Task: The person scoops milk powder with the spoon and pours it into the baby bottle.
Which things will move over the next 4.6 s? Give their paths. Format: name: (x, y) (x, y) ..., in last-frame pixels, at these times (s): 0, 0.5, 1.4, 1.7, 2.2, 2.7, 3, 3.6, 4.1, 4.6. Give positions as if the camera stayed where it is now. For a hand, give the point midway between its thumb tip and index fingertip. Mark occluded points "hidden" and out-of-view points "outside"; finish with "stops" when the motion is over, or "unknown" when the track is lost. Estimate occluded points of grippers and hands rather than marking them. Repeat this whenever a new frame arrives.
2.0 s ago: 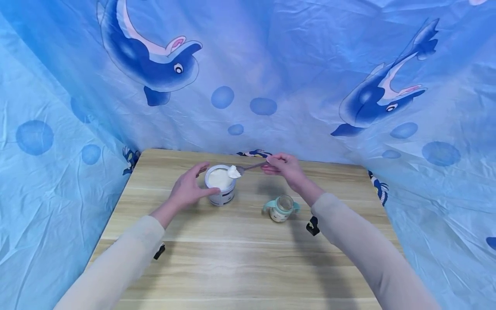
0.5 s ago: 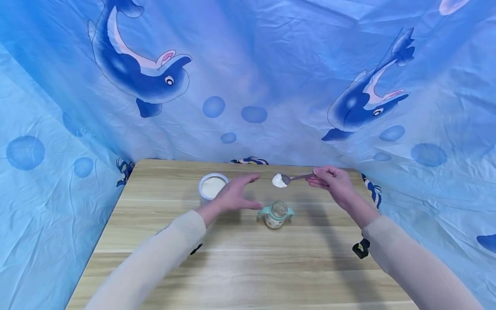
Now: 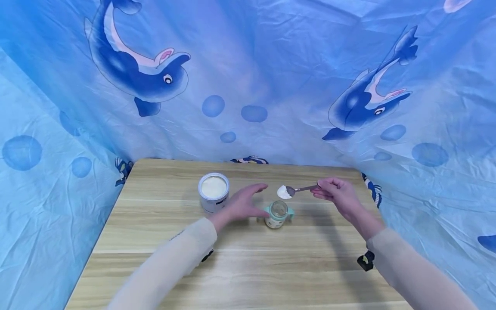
metal spoon: (301, 189) (302, 197) (299, 201) (298, 200) (296, 199) (294, 199) (293, 199) (292, 199) (292, 202) (293, 206)
left hand: (265, 201) (272, 209) (275, 213) stops
right hand: (315, 184) (316, 192) (313, 194) (311, 192) (309, 190) (304, 190) (300, 191) (294, 195) (294, 200) (295, 206)

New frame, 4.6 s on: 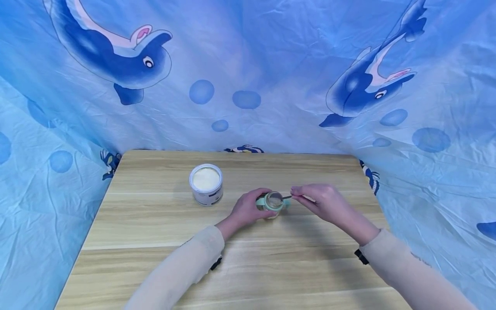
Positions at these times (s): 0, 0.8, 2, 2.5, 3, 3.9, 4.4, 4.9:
metal spoon: (288, 197) (290, 196) (289, 198) (292, 191) (292, 178) (237, 165) (221, 170) (217, 168)
left hand: (270, 204) (270, 204) (270, 204) (269, 204) (262, 196) (196, 177) (185, 183) (195, 184)
right hand: (291, 197) (292, 197) (291, 198) (305, 185) (309, 171) (244, 157) (222, 164) (212, 166)

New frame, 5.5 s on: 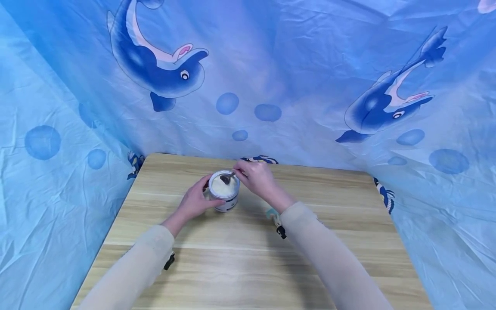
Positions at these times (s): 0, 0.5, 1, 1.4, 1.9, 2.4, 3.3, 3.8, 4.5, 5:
metal spoon: (233, 174) (226, 176) (228, 179) (233, 179) (239, 174) (244, 174) (269, 174) (297, 179) (315, 191) (315, 197)
left hand: (215, 189) (216, 189) (216, 189) (215, 189) (215, 189) (215, 190) (220, 180) (250, 185) (273, 202) (280, 210)
right hand: (229, 170) (224, 170) (230, 171) (239, 169) (250, 165) (256, 166) (282, 165) (311, 170) (328, 183) (328, 190)

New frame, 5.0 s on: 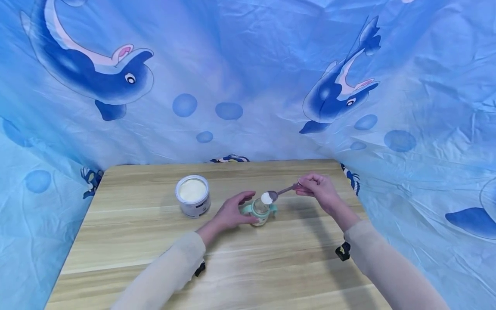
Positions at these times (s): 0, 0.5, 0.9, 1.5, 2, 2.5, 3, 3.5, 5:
metal spoon: (284, 190) (281, 195) (279, 196) (276, 197) (273, 199) (274, 202) (273, 203) (277, 198) (247, 176)
left hand: (252, 208) (255, 212) (256, 212) (256, 212) (256, 213) (256, 212) (256, 212) (256, 212) (191, 192)
right hand: (296, 182) (295, 186) (291, 187) (283, 192) (279, 196) (276, 202) (274, 202) (283, 196) (260, 166)

